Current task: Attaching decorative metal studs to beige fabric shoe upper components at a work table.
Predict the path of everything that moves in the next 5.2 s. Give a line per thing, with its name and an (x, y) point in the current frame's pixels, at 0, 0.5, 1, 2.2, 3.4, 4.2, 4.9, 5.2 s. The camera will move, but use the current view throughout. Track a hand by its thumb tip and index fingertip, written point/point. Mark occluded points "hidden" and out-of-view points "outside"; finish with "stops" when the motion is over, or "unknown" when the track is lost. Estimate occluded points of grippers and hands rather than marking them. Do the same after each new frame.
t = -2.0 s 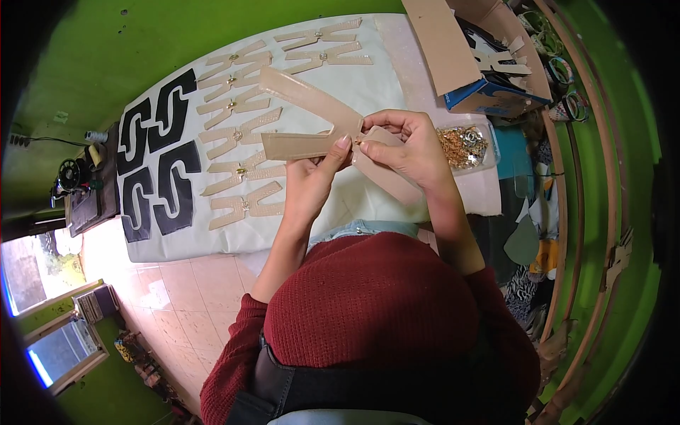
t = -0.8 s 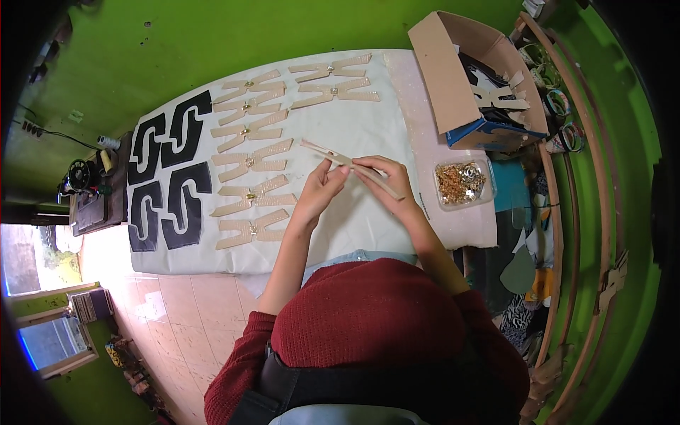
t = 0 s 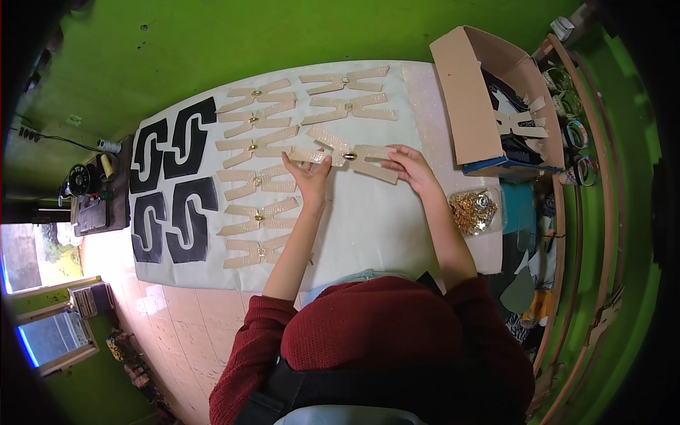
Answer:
beige H-shaped shoe upper: (350, 155) (355, 139) stops
beige H-shaped shoe upper: (513, 123) (513, 123) (513, 123) (513, 123) (513, 123) (513, 123) (509, 126) (495, 122)
left hand: (328, 158)/(284, 154) (335, 165)/(319, 154) (342, 172)/(333, 160) (348, 164)/(349, 142) (351, 155)/(350, 144) (431, 236)/(440, 209) (468, 209)/(477, 191) (467, 206)/(475, 188)
right hand: (390, 153)/(385, 151) (389, 130)/(387, 123) (393, 129)/(392, 118) (389, 159)/(390, 143) (378, 158)/(372, 141) (453, 228)/(451, 217) (524, 137)/(520, 127) (519, 133)/(511, 125)

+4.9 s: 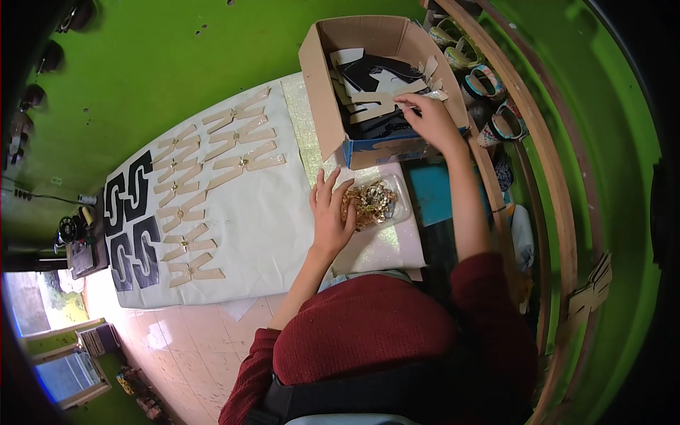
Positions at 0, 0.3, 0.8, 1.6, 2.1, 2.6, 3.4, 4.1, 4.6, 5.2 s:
beige H-shaped shoe upper: (391, 102) (396, 104) (392, 85) (290, 229) stops
tangled bunch of gold ornaments: (363, 204) (363, 204) (363, 204) (363, 204) (363, 204) (363, 204) (376, 192) (399, 184) (384, 189) (384, 189)
left hand: (350, 204)/(352, 183) (349, 201)/(350, 180) (310, 196)/(306, 179) (261, 242)/(248, 229) (273, 246)/(273, 227) (349, 225)/(346, 196) (351, 227)/(338, 191) (357, 201)/(361, 194) (354, 216)/(351, 209) (363, 204)/(357, 196)
right hand: (405, 108)/(398, 99) (423, 106)/(413, 101) (416, 108)/(407, 81) (311, 240)/(301, 228) (311, 237)/(302, 226) (361, 220)/(354, 189) (384, 201)/(379, 179) (404, 193)/(403, 172) (390, 201)/(388, 179) (388, 199)/(387, 179)

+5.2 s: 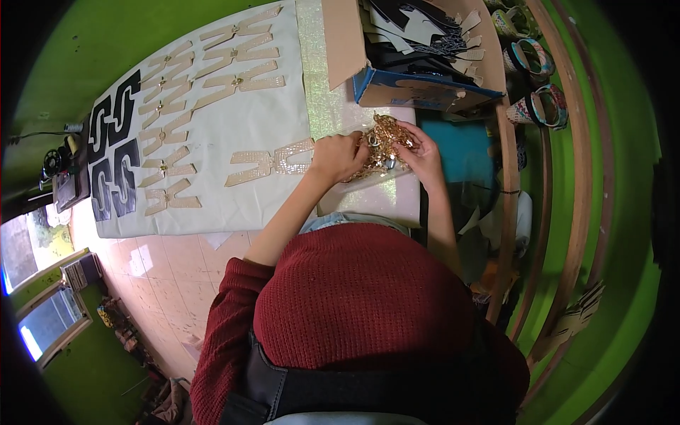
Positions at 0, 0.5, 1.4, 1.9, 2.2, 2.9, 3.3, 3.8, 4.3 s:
tangled bunch of gold ornaments: (391, 133) (393, 131) (390, 134) (396, 132) (397, 130) (396, 128) (405, 132) (374, 150) (367, 145)
small metal stud: hidden hidden hidden hidden hidden hidden (366, 149) (349, 158) (351, 153)
left hand: (364, 145)/(358, 135) (343, 162)/(354, 154) (337, 166)/(348, 151) (359, 155)/(356, 141) (361, 156)/(356, 145) (365, 150)/(368, 146) (363, 155)/(367, 150) (344, 164)/(348, 157) (347, 159)/(342, 152)
right hand: (394, 145)/(396, 123) (395, 144)/(397, 121) (393, 145)/(394, 123) (399, 146)/(401, 121) (397, 144)/(401, 120) (397, 141)/(402, 119) (406, 145)/(413, 121) (388, 160)/(372, 138) (357, 159)/(350, 144)

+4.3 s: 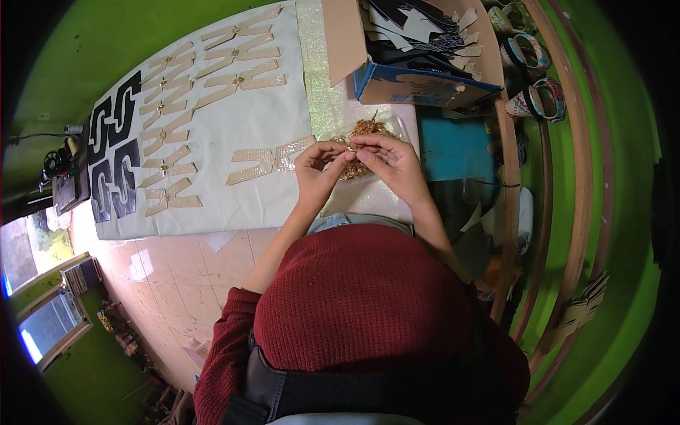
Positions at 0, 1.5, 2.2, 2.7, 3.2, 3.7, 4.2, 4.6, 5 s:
small metal stud: (352, 148) (291, 163) (289, 160) (288, 161) (286, 164) (282, 162) stops
left hand: (348, 154)/(343, 148) (279, 176)/(281, 155) (279, 173)/(280, 158) (282, 167)/(284, 159) (278, 166)/(283, 161) stops
right hand: (359, 153)/(351, 139) (293, 164)/(295, 160) (291, 164)/(293, 160) (292, 166)/(296, 161) (290, 170)/(294, 165) (289, 167)/(289, 162) stops

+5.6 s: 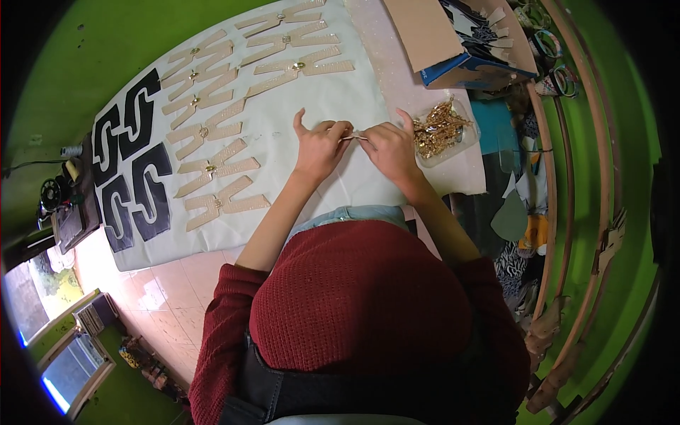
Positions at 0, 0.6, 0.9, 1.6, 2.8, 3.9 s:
beige H-shaped shoe upper: (354, 135) (353, 123) (345, 121) (344, 124) (359, 131) (349, 128)
left hand: (349, 140)/(352, 134) (345, 143)/(339, 131) (343, 132)/(332, 113) (345, 126)/(340, 116) (357, 140)/(351, 128) (343, 134)/(345, 123)
right hand: (365, 143)/(363, 137) (366, 135)/(365, 124) (366, 134)/(356, 127) (358, 131)/(354, 102) (369, 128)/(360, 105) (384, 135)/(375, 104)

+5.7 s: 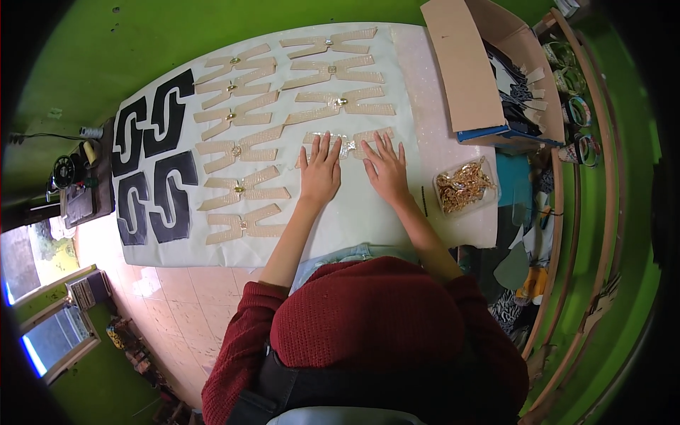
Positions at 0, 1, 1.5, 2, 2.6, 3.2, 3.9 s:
right hand: (367, 160)/(364, 142) (353, 160)/(362, 132) (364, 151)/(365, 131) (365, 142)/(363, 122) (360, 124)/(360, 105) (362, 123)/(360, 105) (362, 113)/(362, 95)

